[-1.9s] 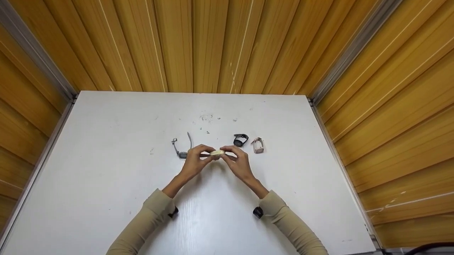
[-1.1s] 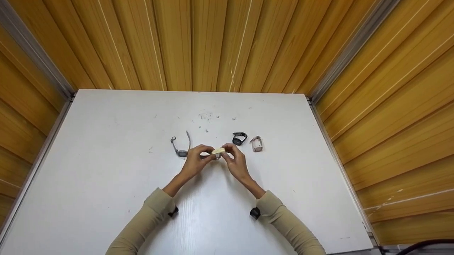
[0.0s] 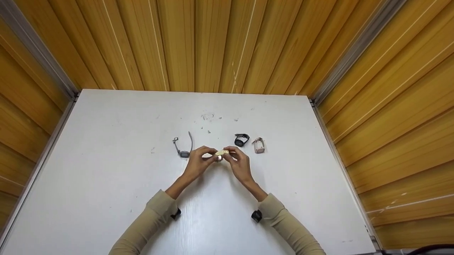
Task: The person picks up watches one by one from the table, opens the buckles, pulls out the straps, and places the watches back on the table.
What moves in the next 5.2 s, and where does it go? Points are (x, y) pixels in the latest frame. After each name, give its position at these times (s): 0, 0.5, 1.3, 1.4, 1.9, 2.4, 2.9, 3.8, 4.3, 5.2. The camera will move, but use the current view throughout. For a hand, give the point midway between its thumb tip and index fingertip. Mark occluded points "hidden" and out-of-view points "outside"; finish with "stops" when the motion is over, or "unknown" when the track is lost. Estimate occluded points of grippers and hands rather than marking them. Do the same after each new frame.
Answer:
right hand: (228, 154) (226, 153) (228, 153) (228, 153) (227, 154) (228, 153) (239, 145) (229, 152) (227, 154) (228, 156)

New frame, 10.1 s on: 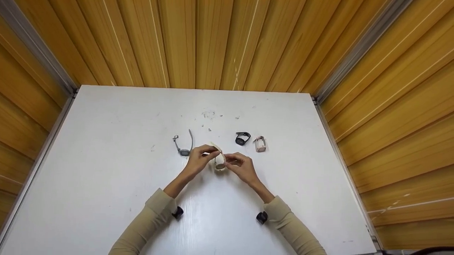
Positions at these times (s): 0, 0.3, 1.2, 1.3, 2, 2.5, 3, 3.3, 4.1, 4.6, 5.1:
cream wristwatch: (220, 161) (221, 162) (219, 160) (219, 160) (220, 159) (218, 161) (221, 162) (222, 162) (222, 154) (217, 146) (213, 145)
left hand: (223, 154) (226, 154) (226, 154) (225, 153) (221, 146) (219, 148) (216, 144) (212, 144) (215, 143) (210, 136) (209, 137)
right hand: (228, 162) (228, 161) (227, 160) (227, 159) (228, 160) (226, 157) (228, 157) (230, 156) (234, 146) (226, 139) (221, 140)

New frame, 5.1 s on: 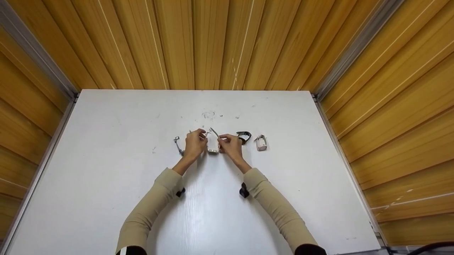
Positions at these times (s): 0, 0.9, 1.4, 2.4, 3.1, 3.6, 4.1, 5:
black wristwatch: (244, 137) (244, 137) (244, 137) (244, 139) (244, 137) (239, 136) (226, 147) (224, 146)
left hand: (210, 138) (208, 140) (226, 136) (243, 140) (243, 143) (238, 140) (224, 150) (228, 147)
right hand: (222, 140) (224, 144) (252, 144) (249, 145) (252, 144) (248, 139) (235, 146) (233, 148)

